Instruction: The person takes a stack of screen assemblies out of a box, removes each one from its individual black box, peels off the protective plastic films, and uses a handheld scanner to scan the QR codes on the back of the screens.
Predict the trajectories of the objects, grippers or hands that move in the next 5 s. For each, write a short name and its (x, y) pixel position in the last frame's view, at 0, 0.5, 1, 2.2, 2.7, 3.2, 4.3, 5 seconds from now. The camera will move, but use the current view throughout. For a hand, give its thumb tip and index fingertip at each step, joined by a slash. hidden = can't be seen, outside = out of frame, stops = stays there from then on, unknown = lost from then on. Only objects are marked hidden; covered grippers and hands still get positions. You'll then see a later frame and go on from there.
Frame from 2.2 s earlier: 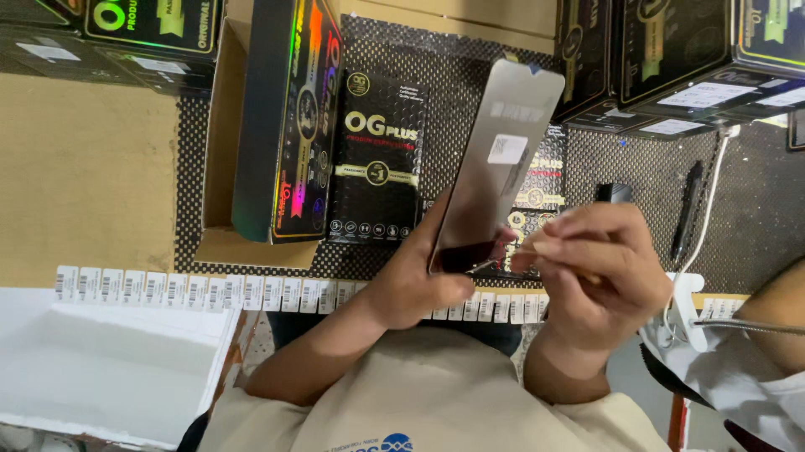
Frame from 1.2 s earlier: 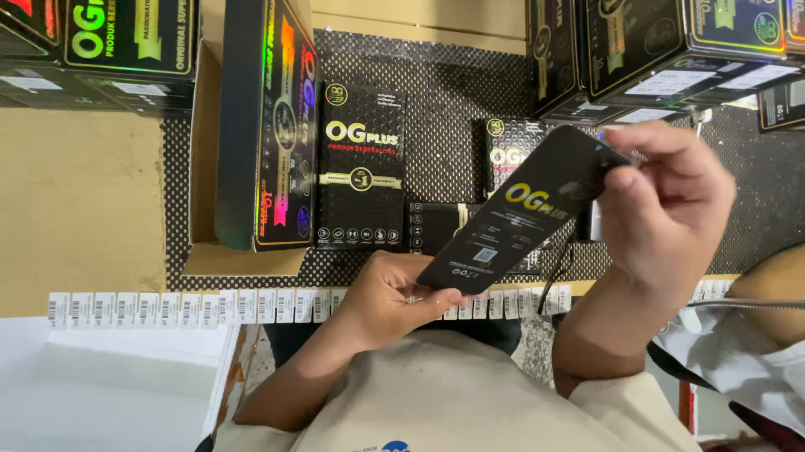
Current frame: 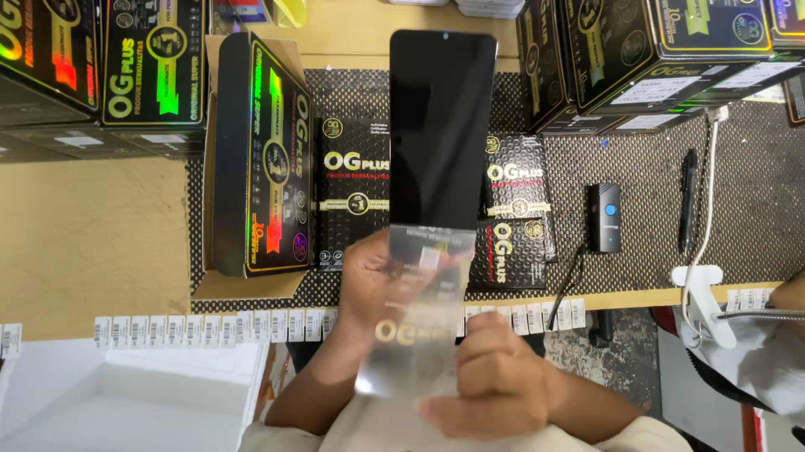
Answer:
phone screen assembly: (440, 132) (435, 126) (430, 129) (460, 148) (484, 165) (484, 167) (493, 172) (505, 182)
left hand: (442, 268)/(440, 251) (448, 239)/(448, 240) (445, 239)/(441, 237) (443, 258)/(439, 268) (455, 281)/(452, 279) (466, 284)/(453, 285) (463, 286)/(470, 274) (467, 290)/(472, 278)
right hand: (430, 409)/(425, 403) outside/(423, 446) (595, 438)/(580, 425) (669, 383)/(661, 390) (656, 185)/(656, 175) (463, 309)/(434, 272) (533, 262)/(508, 229) (481, 277)/(477, 262)

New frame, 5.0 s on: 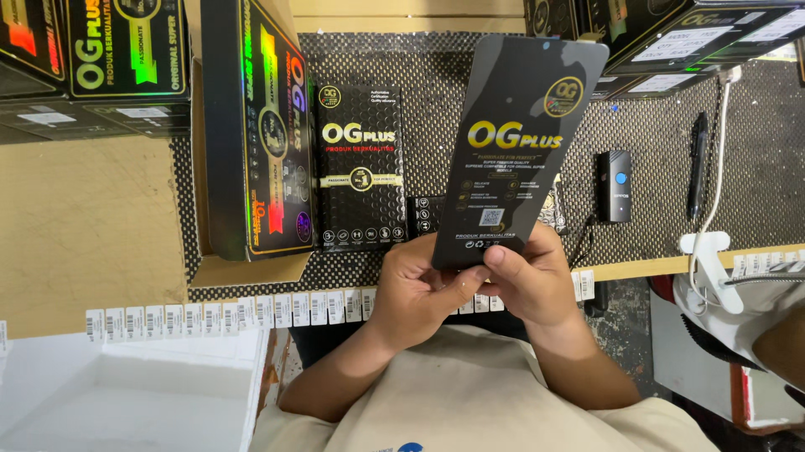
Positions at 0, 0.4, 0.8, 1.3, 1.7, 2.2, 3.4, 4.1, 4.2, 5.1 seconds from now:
phone screen assembly: (517, 153) (523, 160) (526, 169) (543, 154) (459, 165) (467, 191) (501, 198) (454, 171) (457, 166) (459, 175)
white barcode sticker: hidden hidden hidden hidden hidden hidden (499, 239) (451, 194) (453, 190) (459, 196)
left hand: (481, 268)/(486, 255) (488, 271)/(492, 263) (486, 274)/(489, 266) (486, 274)/(461, 221) (481, 278)/(477, 201) (482, 295)/(495, 247) (490, 303)/(487, 209) (465, 265)/(458, 205) (464, 250)/(464, 202) (478, 260)/(473, 207)
right hand: (491, 255)/(487, 239) (508, 240)/(490, 245) (531, 233)/(494, 239) (508, 253)/(504, 238) (450, 284)/(471, 215) (575, 271)/(570, 265) (496, 244)/(532, 247) (508, 228)/(539, 212) (489, 260)/(504, 234) (599, 225)/(616, 215)

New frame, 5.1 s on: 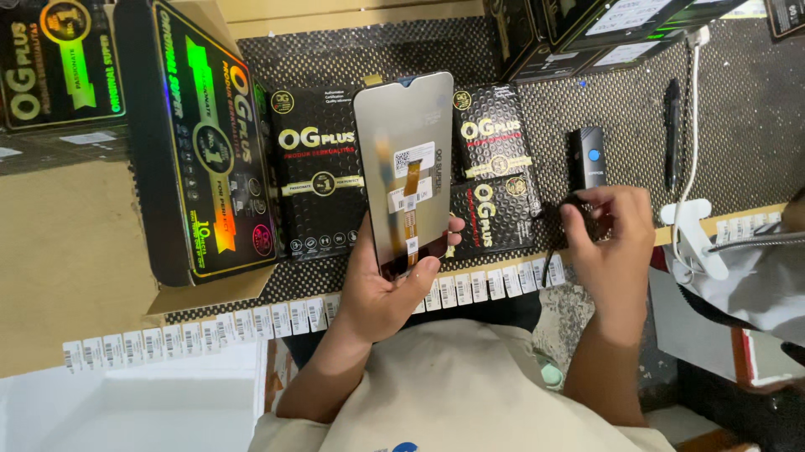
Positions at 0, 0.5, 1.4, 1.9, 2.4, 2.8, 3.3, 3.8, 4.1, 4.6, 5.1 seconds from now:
phone screen assembly: (407, 173) (422, 175) (438, 193) (431, 192) (420, 175) (522, 245) (568, 220) (605, 204) (655, 191) (694, 191) (601, 181)
black OG Plus bubble sleeve: (481, 216) (481, 216) (481, 216) (481, 216) (481, 216) (481, 216) (481, 216) (451, 223) (473, 231) (502, 245) (498, 227)
black handheld scanner: (589, 163) (585, 191) (504, 378) (516, 265) (550, 189) (550, 163) stops
white barcode sticker: (410, 195) (423, 195) (431, 214) (426, 211) (421, 189) (517, 256) (563, 220) (602, 202) (650, 189) (687, 194) (551, 201)
left hand: (435, 258)/(426, 205) (439, 259)/(433, 205) (454, 304)/(445, 223) (445, 290)/(438, 219) (430, 247)/(433, 197) (471, 306)/(482, 236) (493, 310)/(483, 214) (465, 261)/(469, 192) (492, 272)/(469, 185) (509, 277)/(502, 203) (512, 262)/(478, 184)
right hand: (566, 207)/(582, 196) (619, 195)/(604, 178) (531, 364)/(592, 354) (540, 260)/(583, 245) (555, 207)/(561, 166) (537, 266)/(516, 227) (560, 221)/(574, 205) (602, 206)/(626, 166) (649, 196)/(692, 152) (694, 196)/(741, 155) (578, 208)/(585, 178)

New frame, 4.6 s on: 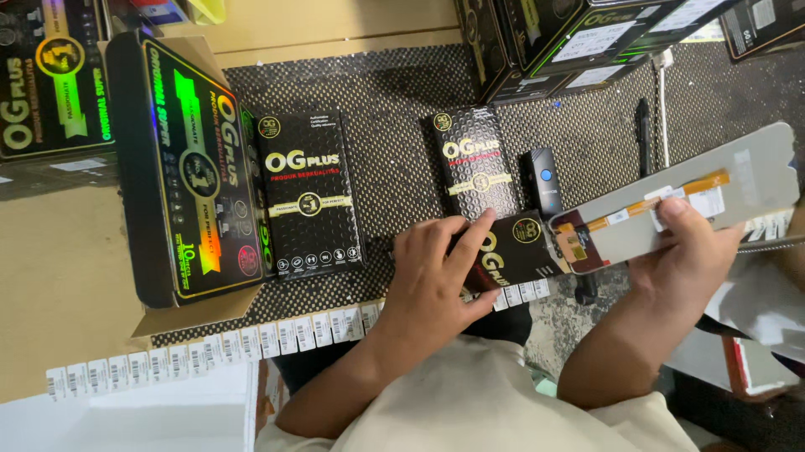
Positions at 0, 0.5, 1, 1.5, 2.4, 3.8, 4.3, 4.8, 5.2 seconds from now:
phone screen assembly: (673, 201) (583, 193) (498, 152) hidden hidden hidden hidden hidden hidden
black OG Plus bubble sleeve: (491, 257) (488, 237) (457, 210) (439, 178) (461, 164) (465, 151) stops
black OG Plus bubble sleeve: (308, 192) (308, 192) (308, 192) (308, 192) (308, 192) (427, 247) (432, 237) (458, 249) (406, 209)
white barcode sticker: (667, 203) (537, 214) hidden hidden hidden hidden hidden hidden hidden
left hand: (500, 289)/(489, 216) (502, 274)/(465, 199) (484, 249)/(403, 168) (464, 267)/(375, 182) (357, 300)/(335, 254) (372, 293)/(378, 279) (423, 285)/(367, 216) (430, 285)/(404, 216) (409, 257)/(351, 185)
right hand: (673, 206)/(714, 166) (563, 220)/(568, 191) (456, 310)/(463, 260) (484, 235)/(477, 193) (504, 200)/(523, 163) (540, 224)/(535, 189) (531, 226)/(522, 217) (534, 251)/(521, 251) (649, 188)/(630, 167)

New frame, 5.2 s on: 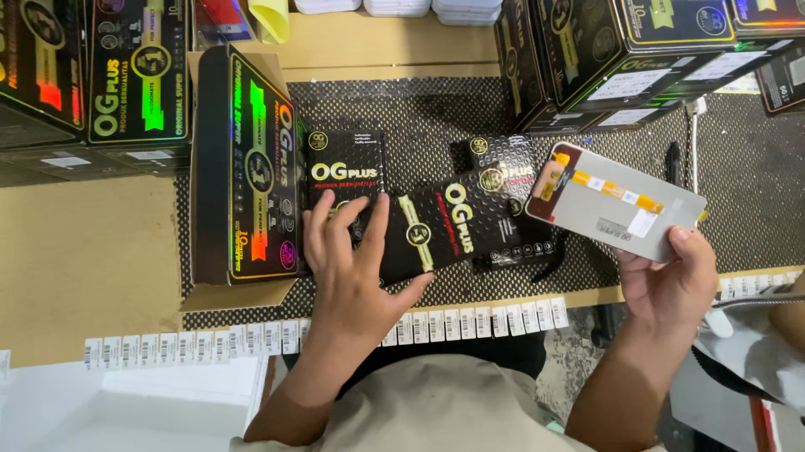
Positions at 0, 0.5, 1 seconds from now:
black OG Plus bubble sleeve: (434, 229) (458, 229) (458, 229)
phone screen assembly: (614, 203) (527, 257) (475, 257)
left hand: (431, 275)/(386, 201) (444, 274)/(439, 226) (457, 345)/(475, 286)
right hand: (674, 233)/(656, 211) (608, 224)/(588, 255) (538, 231)/(525, 178)

